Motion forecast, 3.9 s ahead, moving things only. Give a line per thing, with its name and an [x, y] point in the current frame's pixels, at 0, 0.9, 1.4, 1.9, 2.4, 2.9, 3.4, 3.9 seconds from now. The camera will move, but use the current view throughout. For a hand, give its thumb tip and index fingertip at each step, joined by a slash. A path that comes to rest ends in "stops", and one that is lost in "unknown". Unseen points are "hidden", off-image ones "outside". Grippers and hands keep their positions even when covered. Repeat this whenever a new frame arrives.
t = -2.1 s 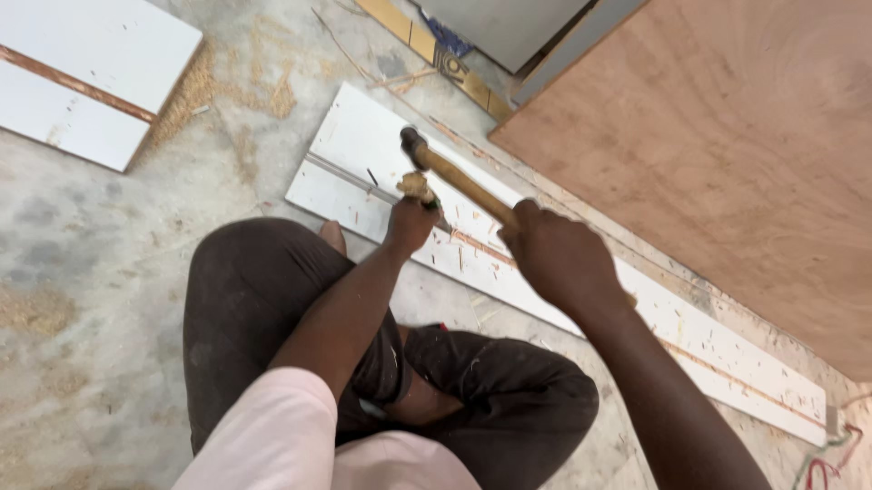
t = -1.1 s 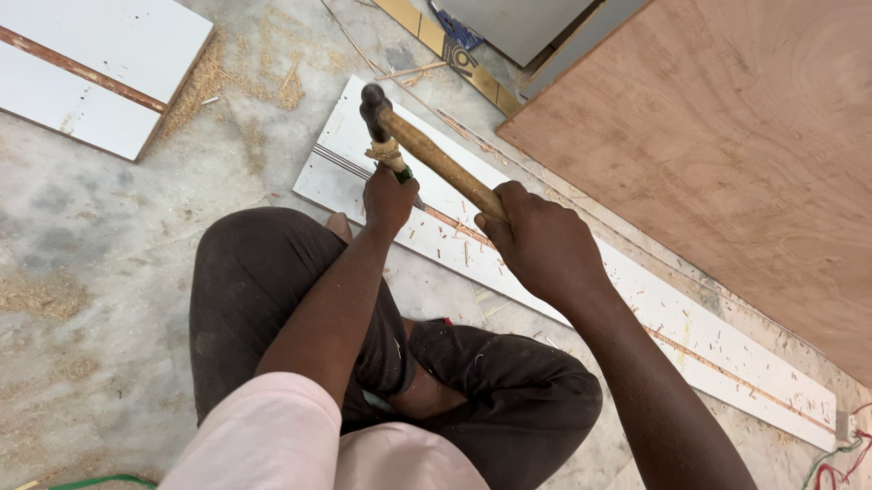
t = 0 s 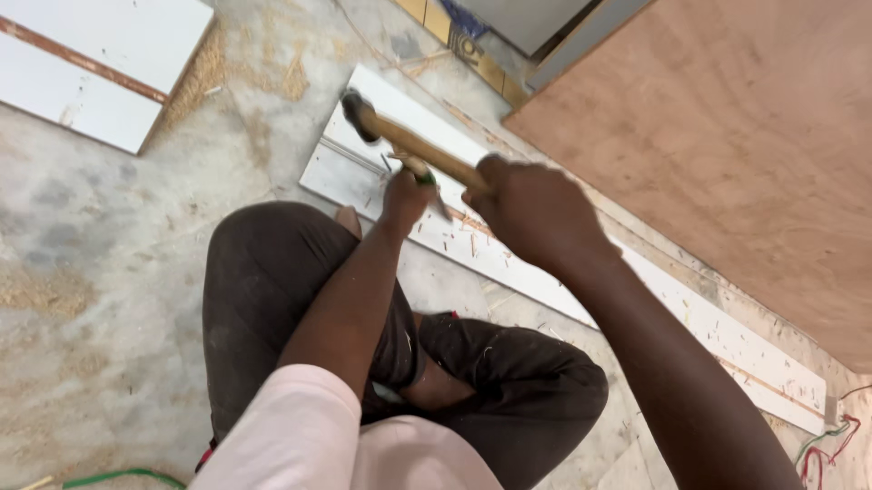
ball-peen hammer with wooden handle: [443, 161] [457, 162] [449, 189] [439, 137] [431, 118] [441, 154] [455, 192] [495, 203]
chisel with frayed wooden handle: [424, 178] [413, 170] [419, 191] [416, 168] [412, 164] [408, 166] [413, 194] [379, 126]
left hand: [438, 185]/[427, 179] [428, 177]/[414, 170] [432, 186]/[418, 178] [427, 182]/[415, 169] [428, 176]/[415, 166] [428, 177]/[416, 169] [427, 201]/[414, 185] [392, 137]/[388, 123]
right hand: [468, 198]/[491, 197] [477, 195]/[499, 181] [467, 218]/[490, 210] [468, 190]/[490, 172] [470, 183]/[488, 148] [467, 197]/[484, 184] [464, 218]/[485, 206] [500, 253]/[500, 254]

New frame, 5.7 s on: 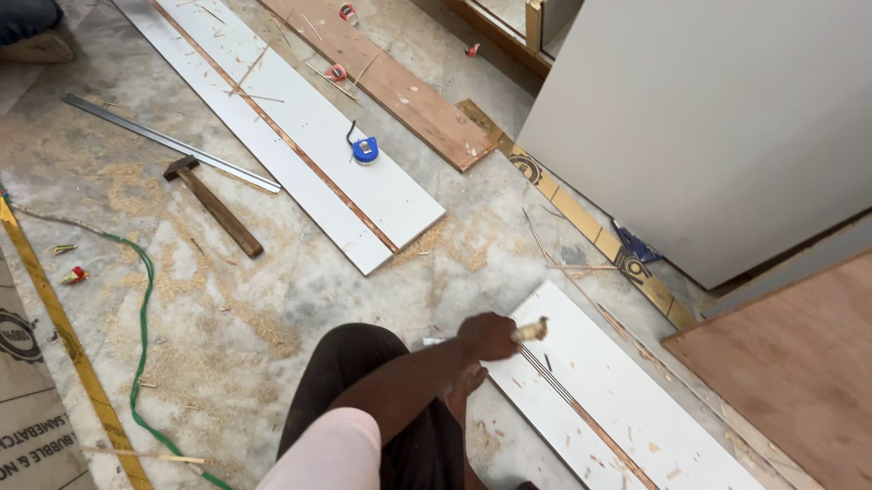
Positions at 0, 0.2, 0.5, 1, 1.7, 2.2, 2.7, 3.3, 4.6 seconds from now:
ball-peen hammer with wooden handle: hidden hidden hidden outside outside outside outside outside [562, 471]
chisel with frayed wooden handle: [501, 338] [516, 345] [525, 322] [524, 340] [532, 361] [545, 351] [554, 351] [538, 331] [537, 366]
long white grooved board: hidden [664, 461] outside stops
left hand: [519, 350]/[510, 340] [529, 361]/[519, 349] [540, 337]/[530, 322] [535, 361]/[541, 333] [537, 372]/[532, 373] [546, 370]/[555, 344] [549, 370]/[560, 344] [542, 352]/[547, 333] [536, 380]/[549, 365]

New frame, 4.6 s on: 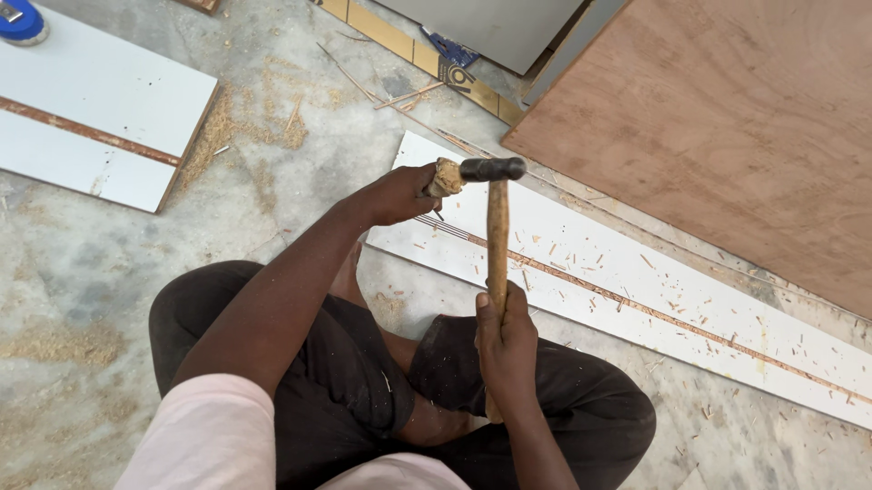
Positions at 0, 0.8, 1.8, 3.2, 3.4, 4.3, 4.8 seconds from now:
ball-peen hammer with wooden handle: [497, 265] [516, 269] [558, 248] [492, 312] [490, 310] [491, 303] [487, 298]
chisel with frayed wooden handle: [433, 188] [424, 192] [435, 183] [427, 171] [431, 172] [452, 161] [428, 169]
left hand: [439, 202]/[443, 182] [428, 200]/[430, 169] [436, 199]/[439, 173] [432, 185]/[432, 163] [432, 185]/[435, 162] [449, 178]/[447, 138] [434, 188]/[437, 166]
right hand: [480, 294]/[486, 286] [508, 288]/[507, 287] [512, 282]/[511, 287] [481, 320]/[476, 332] [479, 317]/[477, 332] [480, 307]/[478, 322] [476, 303]/[475, 320]

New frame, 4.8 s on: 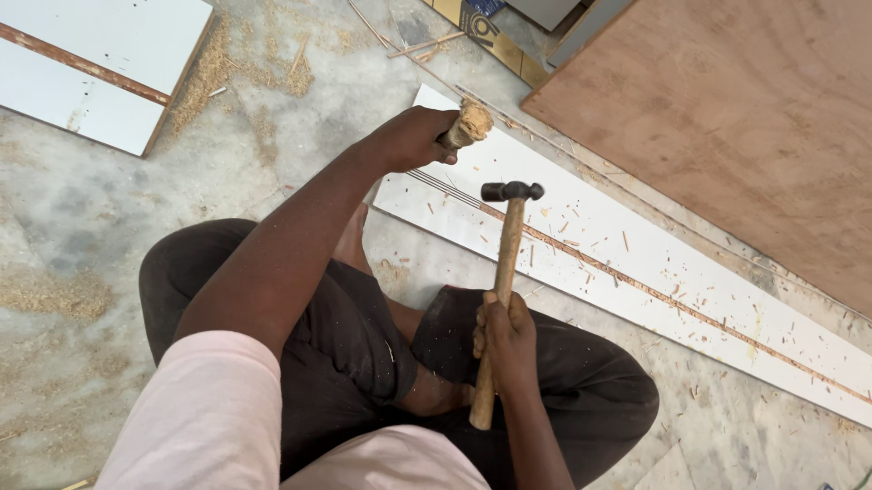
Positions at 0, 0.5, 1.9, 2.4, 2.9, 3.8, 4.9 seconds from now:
ball-peen hammer with wooden handle: [503, 286] [500, 256] [516, 272] [552, 320] [544, 320] [537, 311] [532, 310]
chisel with frayed wooden handle: [451, 139] [448, 154] [461, 165] [423, 142] [449, 147] [420, 97] [454, 152]
left hand: [456, 161]/[460, 136] [452, 170]/[456, 149] [453, 180]/[465, 165] [434, 149]/[439, 150] [449, 163]/[448, 145] [417, 119]/[419, 103] [453, 170]/[458, 147]
right hand: [491, 291]/[487, 308] [495, 277]/[494, 282] [504, 288]/[502, 296] [543, 318]/[532, 326] [534, 315]/[523, 324] [527, 313]/[518, 323] [520, 309]/[514, 324]

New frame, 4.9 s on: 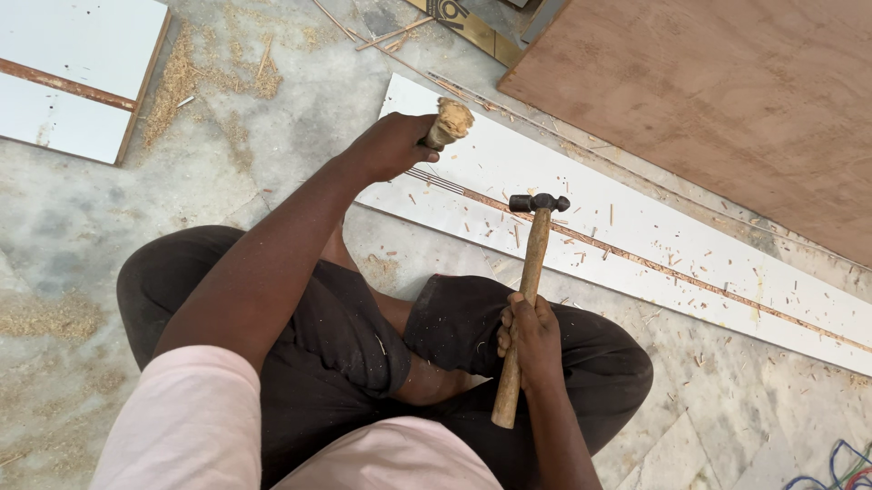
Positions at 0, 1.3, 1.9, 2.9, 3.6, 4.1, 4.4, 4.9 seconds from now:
ball-peen hammer with wooden handle: [527, 291] [567, 247] [494, 260] [523, 295] [507, 286] [504, 286] [573, 252] [622, 215]
chisel with frayed wooden handle: [435, 139] [444, 149] [430, 150] [394, 87] [435, 142] [435, 141] stops
left hand: [436, 157]/[439, 134] [442, 166]/[451, 136] [430, 166]/[429, 148] [418, 110]/[418, 101] [435, 158]/[440, 137] [434, 160]/[438, 138] [432, 157]/[434, 140] [428, 157]/[430, 139]
right hand: [515, 292]/[511, 306] [537, 278]/[545, 270] [494, 271]/[491, 278] [508, 299]/[505, 313] [493, 295]/[488, 307] [490, 294]/[487, 308] [536, 291]/[528, 300] [567, 259]/[562, 264]

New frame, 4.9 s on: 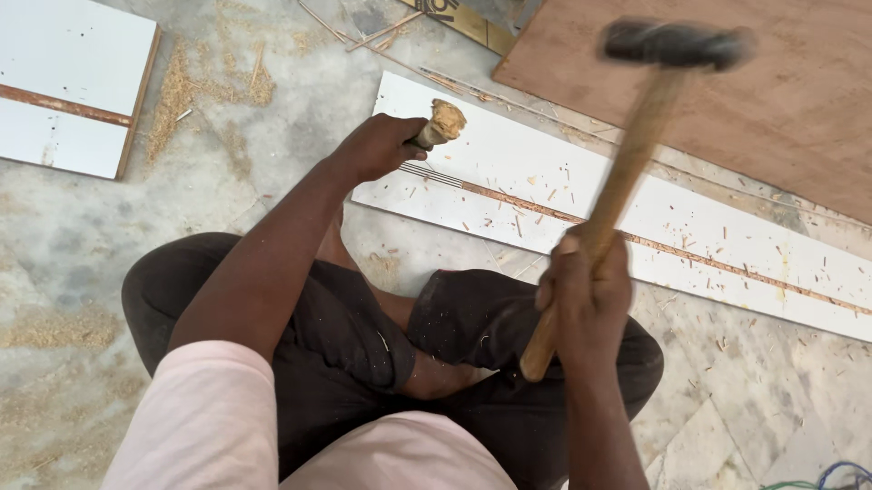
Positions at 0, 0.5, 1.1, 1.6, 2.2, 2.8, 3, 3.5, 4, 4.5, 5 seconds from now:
ball-peen hammer with wooden handle: [613, 197] [533, 268] [536, 265] [512, 262] [485, 284] [500, 267] [497, 262] stops
chisel with frayed wooden handle: [424, 139] [380, 96] [430, 144] [433, 156] [394, 184] [419, 126] [419, 130] [433, 141] [432, 128] [439, 147] [438, 144]
left hand: [424, 156]/[425, 139] [393, 115]/[392, 102] [428, 162]/[429, 143] [421, 168]/[428, 157] [385, 180]/[391, 179] [425, 144]/[423, 128] [426, 149]/[425, 135] [433, 158]/[433, 142] [432, 148]/[432, 130] [432, 154]/[438, 146] [432, 159]/[437, 145]
right hand: [561, 245]/[558, 250] [514, 283]/[510, 296] [517, 283]/[511, 295] [497, 268]/[492, 276] [477, 286]/[475, 296] [489, 263]/[482, 275] [486, 261]/[479, 274] stops

